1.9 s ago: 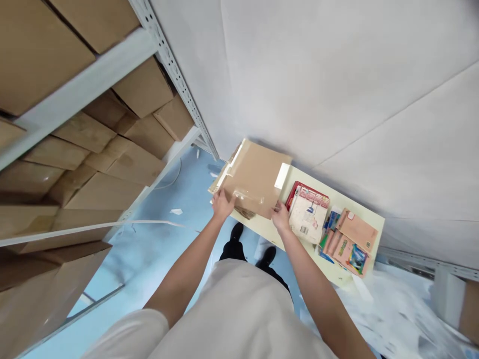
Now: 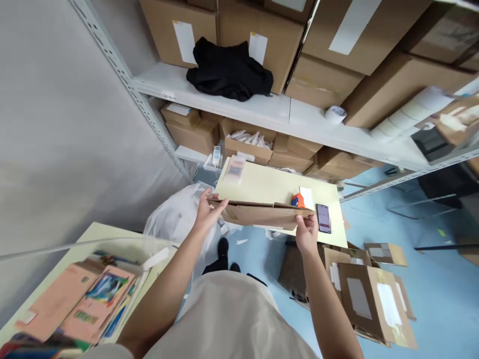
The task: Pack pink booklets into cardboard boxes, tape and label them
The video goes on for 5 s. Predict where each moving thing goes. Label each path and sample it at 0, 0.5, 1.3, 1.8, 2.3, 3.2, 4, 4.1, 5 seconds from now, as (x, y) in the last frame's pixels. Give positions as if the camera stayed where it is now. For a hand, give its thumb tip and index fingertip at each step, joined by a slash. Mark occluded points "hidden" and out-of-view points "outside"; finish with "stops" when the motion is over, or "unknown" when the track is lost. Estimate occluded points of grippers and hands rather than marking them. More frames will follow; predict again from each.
small brown cardboard box: (262, 214) (267, 186) (282, 179) (273, 184) (267, 190) (268, 191) (263, 191) stops
blue and orange tape dispenser: (298, 200) (298, 200) (298, 200) (298, 200) (298, 200) hidden (283, 196) stops
left hand: (226, 199)/(212, 187) (239, 183)/(239, 165) (257, 179)/(253, 169) (262, 194)/(254, 183) (249, 194)/(250, 189) (259, 202)/(262, 186) (260, 194)/(263, 187) (262, 184)/(262, 180) (268, 181)/(268, 186)
right hand: (299, 214)/(301, 209) (297, 201)/(297, 197) (294, 193)/(298, 183) (286, 194)/(284, 184) (283, 205)/(282, 198) unknown

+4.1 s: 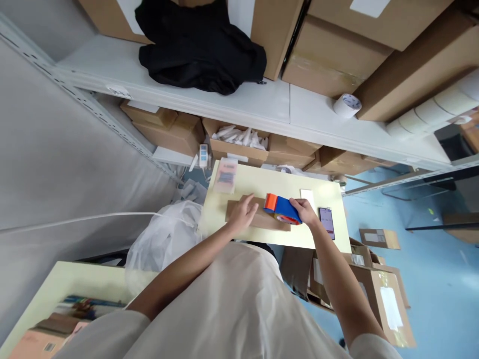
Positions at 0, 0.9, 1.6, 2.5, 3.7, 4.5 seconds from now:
blue and orange tape dispenser: (282, 208) (283, 212) (283, 214) (282, 212) (320, 208) (326, 210)
left hand: (258, 206)/(258, 197) (266, 203)/(266, 207) (268, 207)/(265, 211) (238, 202)/(235, 197) (285, 223)/(283, 201) (287, 228)/(286, 211)
right hand: (289, 199)/(297, 211) (291, 204)/(298, 216) (291, 207)/(299, 218) (289, 206)/(299, 219) (308, 205)/(312, 215) (299, 206)/(300, 211)

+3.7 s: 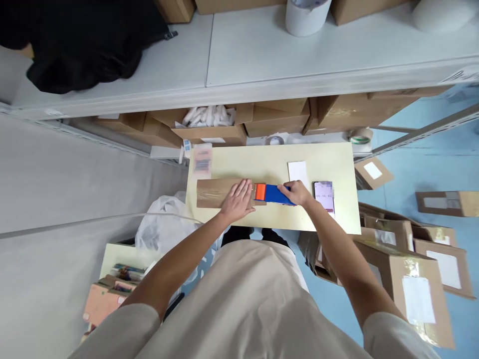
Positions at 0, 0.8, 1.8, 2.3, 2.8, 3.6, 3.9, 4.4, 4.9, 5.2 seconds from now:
blue and orange tape dispenser: (274, 194) (281, 194) (289, 205) stops
left hand: (255, 209)/(252, 185) (259, 214)/(259, 195) (194, 203)/(203, 191) (213, 192)/(217, 188) (206, 217)/(208, 204) (203, 189)/(203, 179) (206, 188)/(205, 185) (217, 212)/(207, 180) (216, 216)/(205, 182) (218, 211)/(206, 181)
right hand: (278, 186)/(287, 197) (270, 189)/(275, 193) (242, 205)/(247, 189) (244, 199)/(251, 196) (257, 227)/(265, 212) (264, 197)/(270, 181) (259, 196)/(262, 195) (249, 210)/(261, 190) (254, 190)/(256, 168) (248, 182)/(256, 169)

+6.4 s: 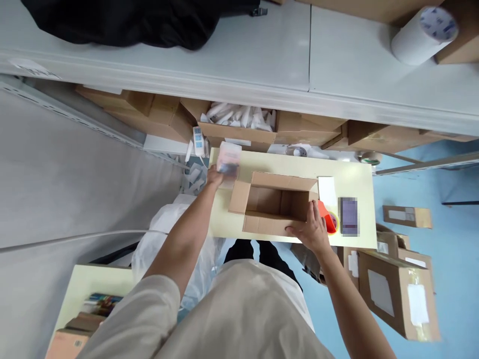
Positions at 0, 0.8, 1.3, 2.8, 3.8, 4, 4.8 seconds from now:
blue and orange tape dispenser: (327, 218) (327, 218) (327, 218) (327, 218) (306, 207) (300, 207) (298, 212)

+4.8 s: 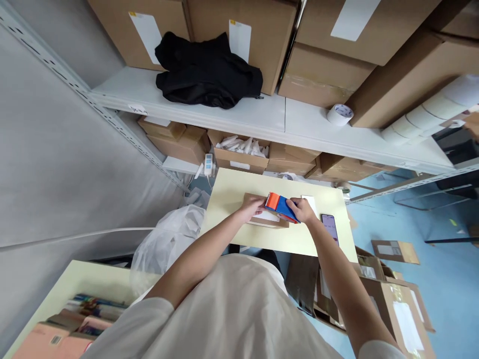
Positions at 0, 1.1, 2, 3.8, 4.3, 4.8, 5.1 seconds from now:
small brown cardboard box: (265, 211) (264, 211) (259, 208) (263, 207) (253, 205) stops
blue and orange tape dispenser: (282, 207) (285, 211) (298, 216) (307, 227) stops
left hand: (266, 195)/(267, 204) (251, 206)/(243, 192) (292, 235)/(289, 204) unknown
right hand: (286, 200)/(293, 211) (288, 204)/(295, 212) (301, 209)/(305, 217) (276, 226)/(284, 208) (272, 207)/(272, 206) (270, 216)/(268, 207) (270, 216)/(271, 208)

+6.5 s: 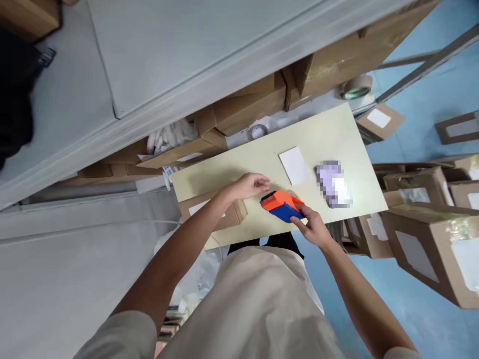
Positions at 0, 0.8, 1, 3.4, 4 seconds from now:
small brown cardboard box: (212, 212) (212, 212) (212, 212) (224, 211) (226, 204)
blue and orange tape dispenser: (283, 206) (273, 225) (277, 227) (255, 194) (272, 235)
left hand: (268, 189)/(269, 182) (247, 187)/(242, 188) (247, 181)/(242, 184) (235, 199)/(232, 177) (233, 195)/(227, 173)
right hand: (291, 217)/(290, 205) (279, 220)/(275, 228) (281, 222)/(277, 229) (257, 188)/(257, 183) (278, 249)/(272, 221)

